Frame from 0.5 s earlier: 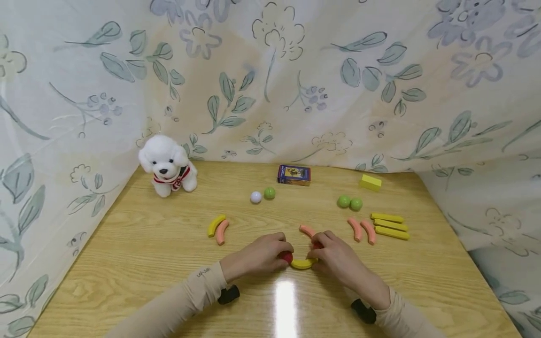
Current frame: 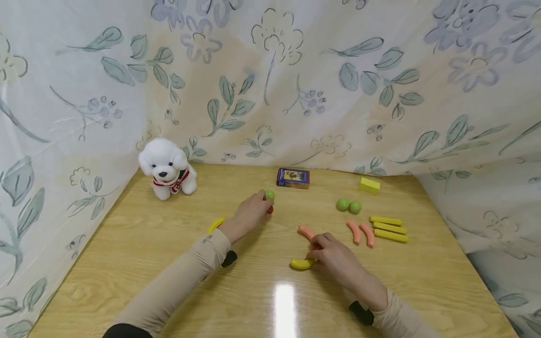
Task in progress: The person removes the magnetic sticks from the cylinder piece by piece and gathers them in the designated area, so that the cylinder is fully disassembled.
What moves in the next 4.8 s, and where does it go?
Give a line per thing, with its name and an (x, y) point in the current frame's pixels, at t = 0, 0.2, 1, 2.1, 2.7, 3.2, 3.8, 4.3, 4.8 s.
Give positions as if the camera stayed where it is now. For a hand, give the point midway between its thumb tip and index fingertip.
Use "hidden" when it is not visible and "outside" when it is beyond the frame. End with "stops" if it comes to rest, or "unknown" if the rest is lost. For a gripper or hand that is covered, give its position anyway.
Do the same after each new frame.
red ball: hidden hidden (310, 257) (297, 263) (296, 264) (302, 262) (300, 261) (299, 259) (289, 251)
yellow curved stick: (301, 265) (300, 265) (297, 262) (286, 253) (285, 253) (257, 232) (244, 235) (232, 237) (232, 237)
pink curved stick: (307, 233) (306, 233) (313, 236) hidden hidden hidden hidden (315, 259) (299, 266)
left hand: (272, 212) (270, 205) (292, 258) (284, 248) (282, 248) (255, 232) (236, 231) (269, 249) (293, 251)
right hand: (312, 265) (310, 265) (309, 261) (304, 265) (300, 266) (305, 266) (304, 264) (322, 256) (310, 273)

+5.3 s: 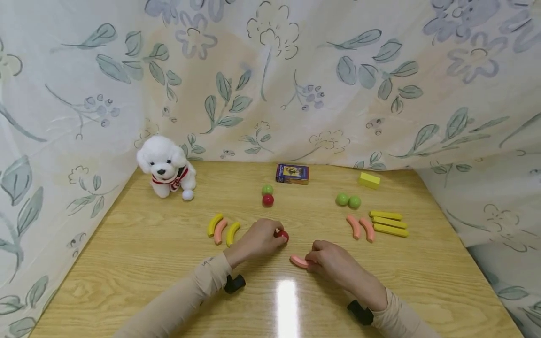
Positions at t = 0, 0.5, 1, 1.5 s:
red ball: (282, 236) (277, 222) (273, 210) (268, 198)
left hand: (287, 237) (279, 198) (276, 198) (282, 238)

